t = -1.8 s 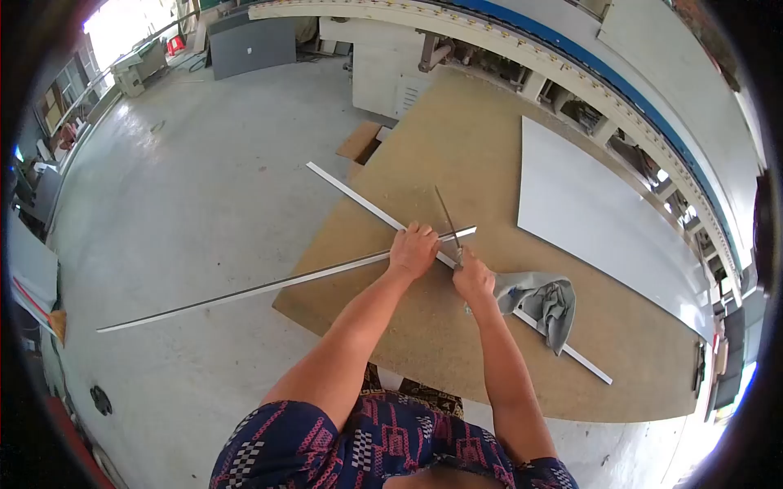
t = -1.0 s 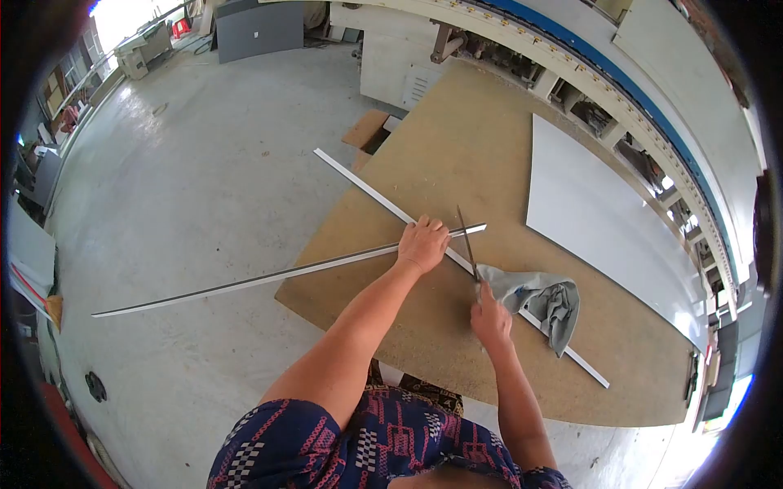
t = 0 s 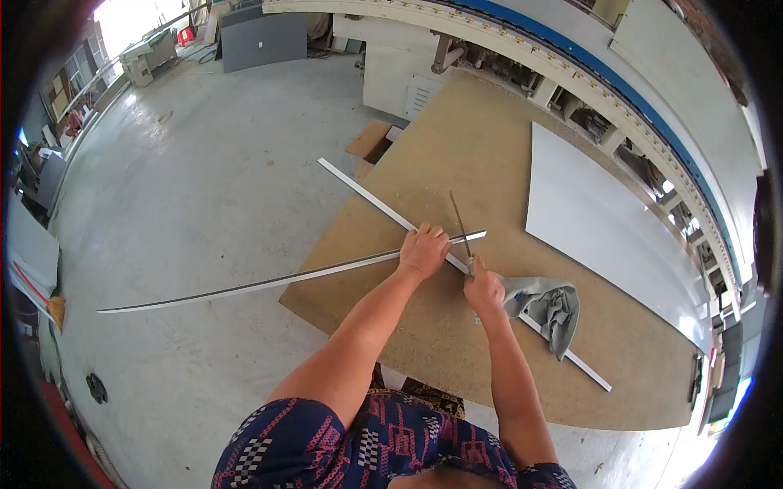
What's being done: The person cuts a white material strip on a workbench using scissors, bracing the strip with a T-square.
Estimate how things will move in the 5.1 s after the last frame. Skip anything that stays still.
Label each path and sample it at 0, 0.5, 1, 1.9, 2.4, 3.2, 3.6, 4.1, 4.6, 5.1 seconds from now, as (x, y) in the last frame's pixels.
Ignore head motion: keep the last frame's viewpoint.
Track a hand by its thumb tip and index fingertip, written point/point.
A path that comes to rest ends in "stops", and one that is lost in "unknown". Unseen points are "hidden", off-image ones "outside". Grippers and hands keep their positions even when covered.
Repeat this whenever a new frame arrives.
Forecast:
long thin metal hand file: (466, 241) (464, 239) (467, 245) (474, 272) (471, 263) (470, 254) (475, 273) (471, 263) (468, 253) (468, 251)
right hand: (471, 278)/(479, 255) (470, 276)/(479, 252) (473, 284)/(481, 259) (481, 320)/(490, 296) (477, 311)/(487, 285) (475, 295)/(485, 271) (480, 324)/(492, 298) (477, 311)/(487, 287) (473, 297)/(483, 275) (474, 292)/(482, 270)

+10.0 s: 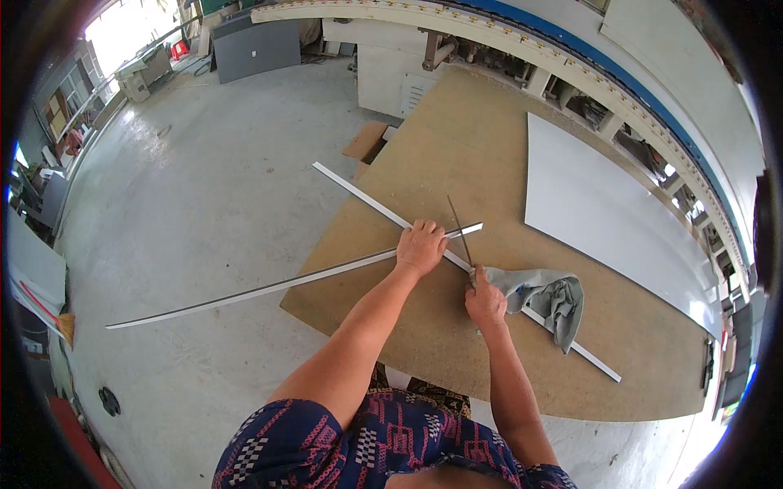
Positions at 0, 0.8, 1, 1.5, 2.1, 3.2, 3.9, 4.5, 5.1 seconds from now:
long thin metal hand file: (466, 247) (467, 248) (466, 247) (474, 268) (473, 265) (470, 257) (465, 239) stops
right hand: (471, 289)/(481, 266) (470, 286)/(483, 276) (471, 287)/(482, 279) (484, 316)/(494, 302) (483, 312)/(492, 298) (478, 304)/(487, 289) (469, 275)/(477, 266) stops

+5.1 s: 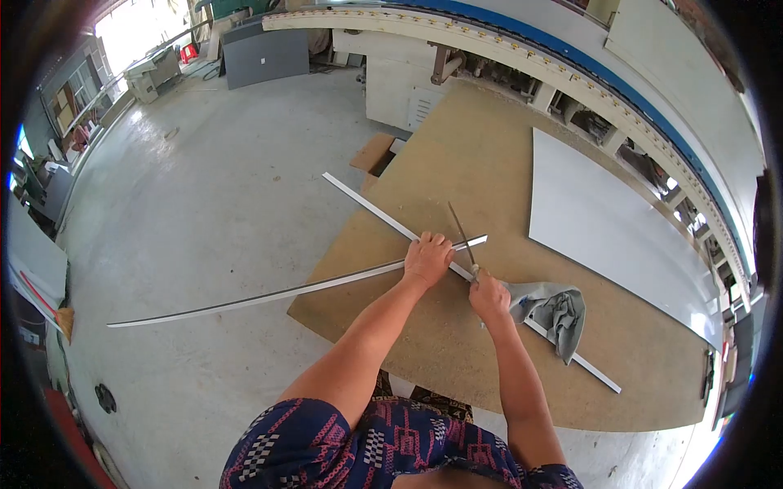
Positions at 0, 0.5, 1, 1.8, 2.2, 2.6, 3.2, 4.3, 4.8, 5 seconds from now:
long thin metal hand file: (470, 252) (471, 256) (475, 266) (470, 253) (473, 256) (478, 272) (477, 270) (476, 269) (475, 267) (473, 260)
right hand: (474, 285)/(483, 273) (479, 289)/(487, 280) (483, 305)/(491, 295) (476, 289)/(484, 275) (479, 292)/(487, 280) (484, 317)/(494, 304) (484, 317)/(494, 303) (482, 313)/(492, 296) (481, 312)/(490, 299) (481, 301)/(489, 287)

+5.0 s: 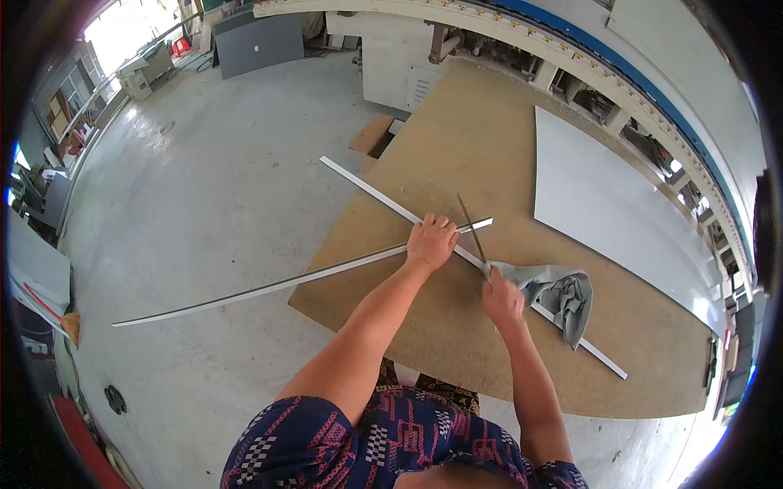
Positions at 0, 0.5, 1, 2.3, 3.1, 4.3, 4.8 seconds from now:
right hand: (487, 285)/(495, 271) (490, 298)/(498, 282) (488, 301)/(498, 283) (481, 267)/(489, 256) (484, 286)/(493, 269) (487, 293)/(496, 275) (482, 277)/(491, 260)

